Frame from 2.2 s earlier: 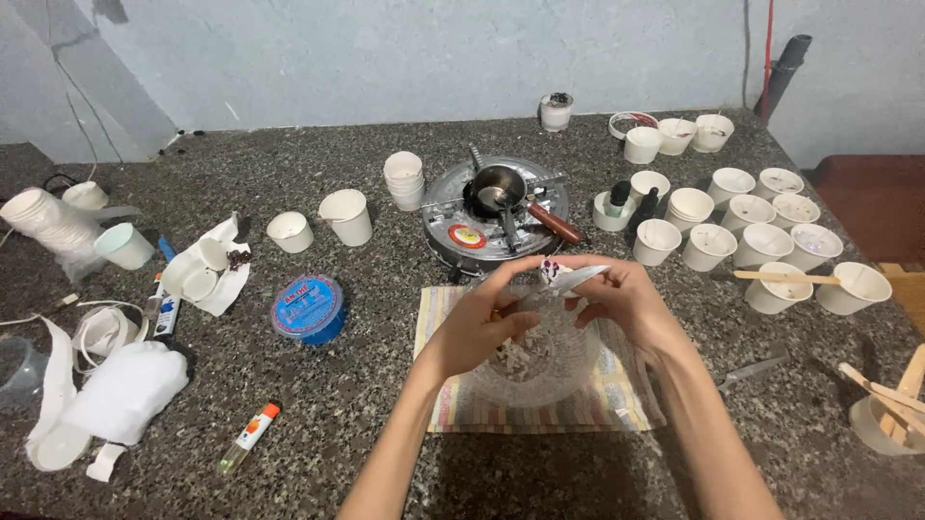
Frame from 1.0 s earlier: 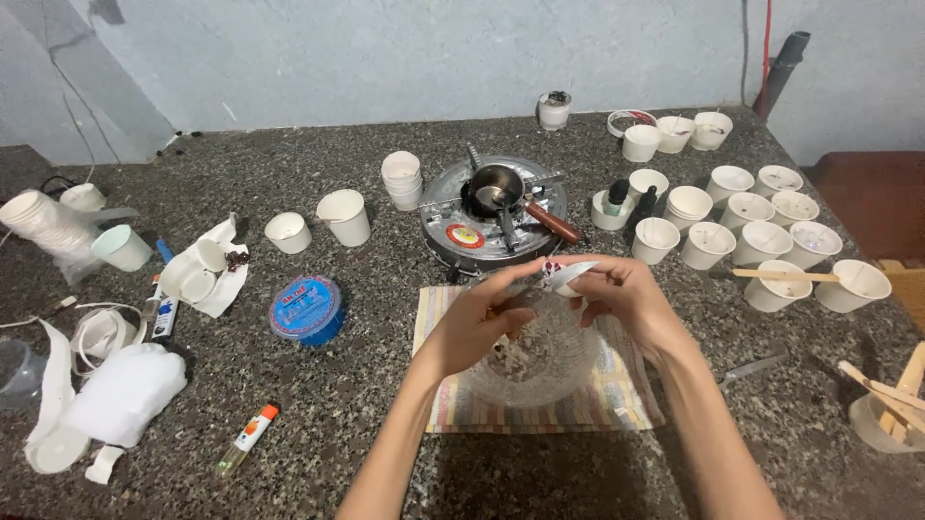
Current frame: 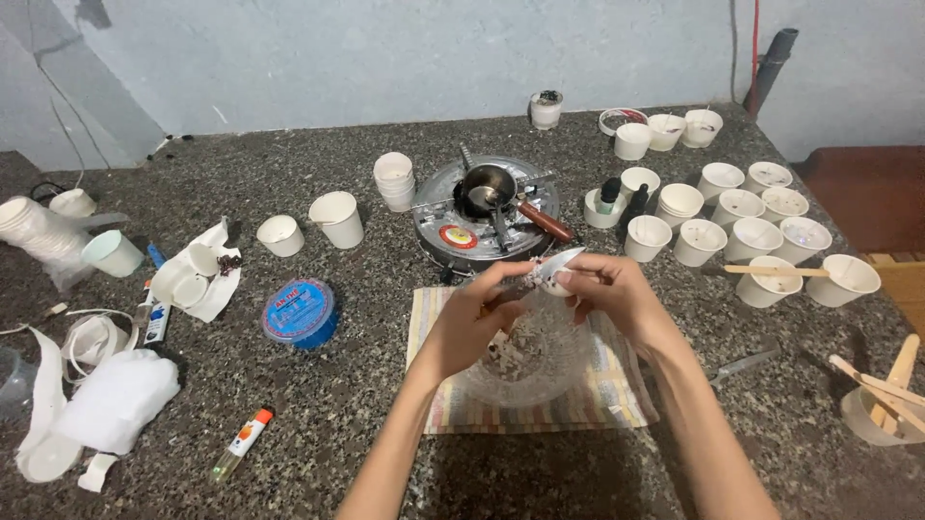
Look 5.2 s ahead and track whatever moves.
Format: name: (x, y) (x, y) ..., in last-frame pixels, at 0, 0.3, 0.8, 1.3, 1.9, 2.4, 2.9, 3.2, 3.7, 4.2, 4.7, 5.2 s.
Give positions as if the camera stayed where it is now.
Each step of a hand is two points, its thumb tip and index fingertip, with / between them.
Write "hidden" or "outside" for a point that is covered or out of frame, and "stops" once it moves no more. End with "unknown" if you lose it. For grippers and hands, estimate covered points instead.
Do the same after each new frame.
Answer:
knife with yellow handle: (512, 293) (510, 295) (512, 295) (508, 295) (508, 290) (507, 292) (506, 308) (498, 305) (520, 298) (487, 294) (518, 294) (516, 296)
white wax candle piece with dark flecks: (554, 277) (554, 276) (553, 277) (547, 279) (568, 261) (571, 266) (564, 271) (559, 268) (552, 268) stops
left hand: (519, 305)/(532, 273) (525, 307)/(535, 265) (532, 302)/(537, 271) (530, 295)/(528, 275) (525, 287)/(518, 283) (517, 283)/(528, 256) (524, 297)/(540, 286) (499, 269)/(540, 283) (539, 310)/(539, 257) (487, 263)/(519, 251) (527, 299)/(525, 248) (530, 307)/(530, 251)
right hand: (558, 282)/(549, 282) (553, 273)/(544, 275) (556, 280)/(548, 272) (555, 280)/(544, 278) (558, 283)/(559, 245) (555, 279)/(557, 249) (554, 278)/(565, 254) (563, 268)/(551, 260) (573, 272)/(558, 277) (565, 262)/(544, 253) (558, 266)/(544, 269) (562, 270)/(543, 250)

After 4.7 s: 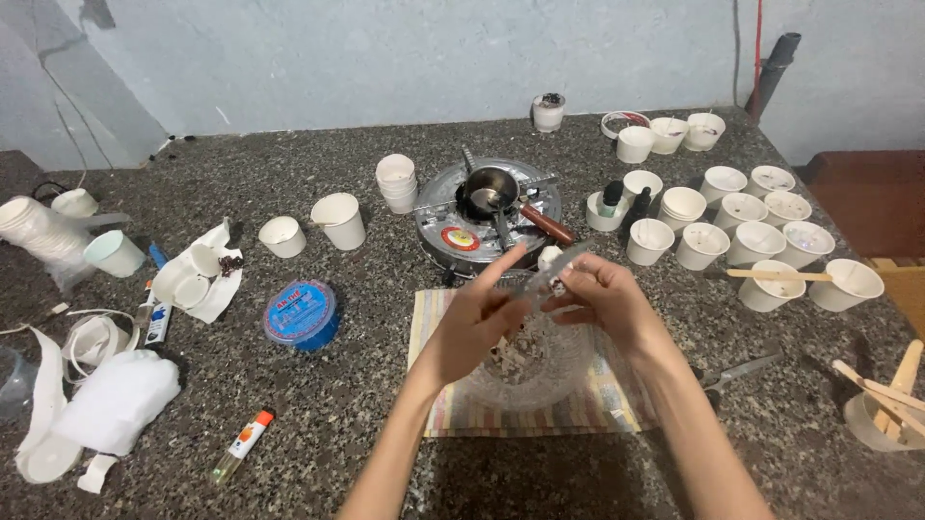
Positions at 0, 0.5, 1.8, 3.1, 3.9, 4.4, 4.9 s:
right hand: (560, 270)/(546, 272) (564, 273)/(545, 253) (554, 275)/(534, 271) (558, 281)/(541, 259) stops

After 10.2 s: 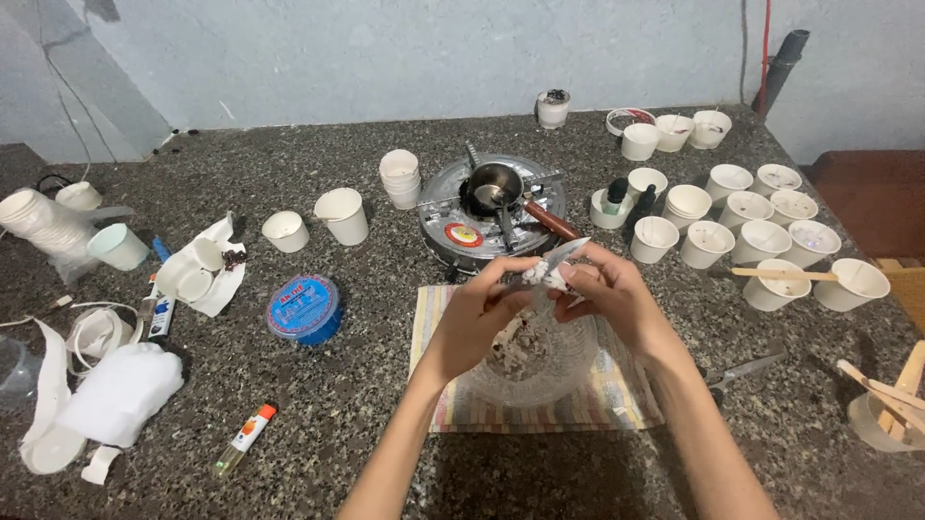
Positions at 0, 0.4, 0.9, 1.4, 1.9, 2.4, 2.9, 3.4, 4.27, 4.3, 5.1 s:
right hand: (562, 269)/(552, 259) (564, 264)/(555, 257) (579, 261)/(554, 256) (579, 262)/(556, 248) (575, 259)/(555, 266) (578, 260)/(554, 252) (574, 260)/(554, 264) (568, 262)/(557, 281) (572, 260)/(550, 259) (572, 260)/(550, 259) (564, 263)/(551, 275)

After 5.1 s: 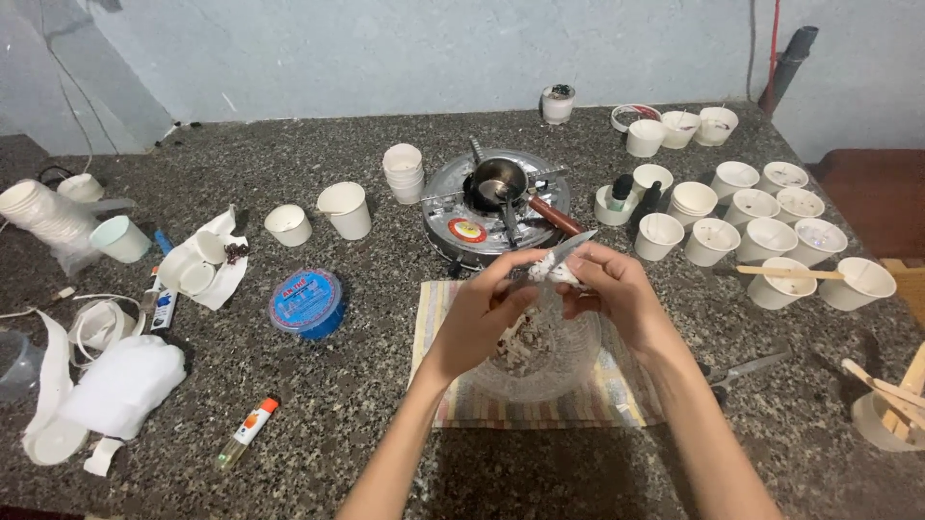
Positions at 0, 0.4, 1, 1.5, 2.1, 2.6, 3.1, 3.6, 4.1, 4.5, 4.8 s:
right hand: (569, 259)/(555, 270) (577, 253)/(553, 250) (578, 256)/(555, 247) (575, 261)/(555, 245) (568, 257)/(557, 266) (578, 258)/(555, 243) (573, 257)/(556, 267) (578, 257)/(556, 247) (573, 259)/(555, 264) (578, 255)/(556, 248) (579, 258)/(557, 245)

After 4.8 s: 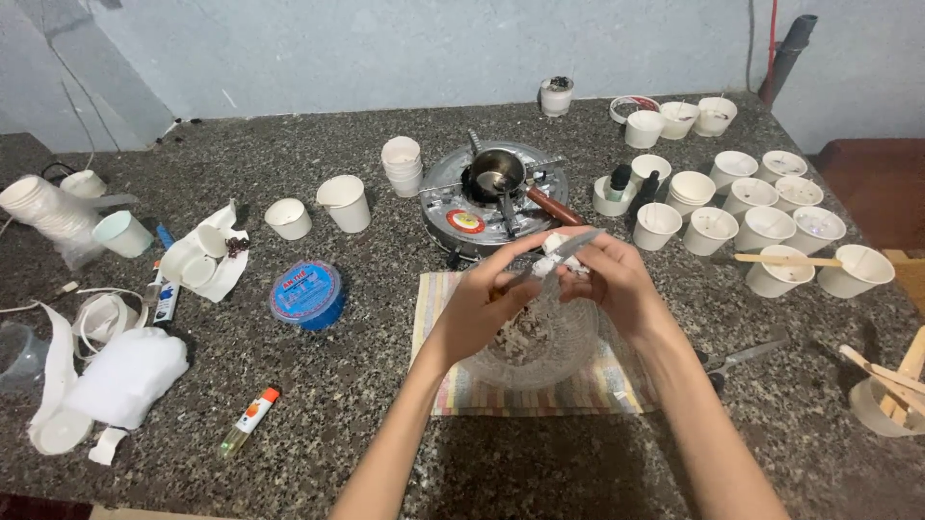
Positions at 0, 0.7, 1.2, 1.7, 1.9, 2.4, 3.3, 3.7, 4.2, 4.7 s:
right hand: (576, 245)/(555, 234) (569, 246)/(552, 254) (572, 244)/(553, 238) (574, 244)/(554, 232) (571, 246)/(552, 233) (569, 244)/(554, 256) (570, 246)/(550, 237) (569, 244)/(555, 255) (577, 243)/(556, 234) (571, 244)/(550, 242)

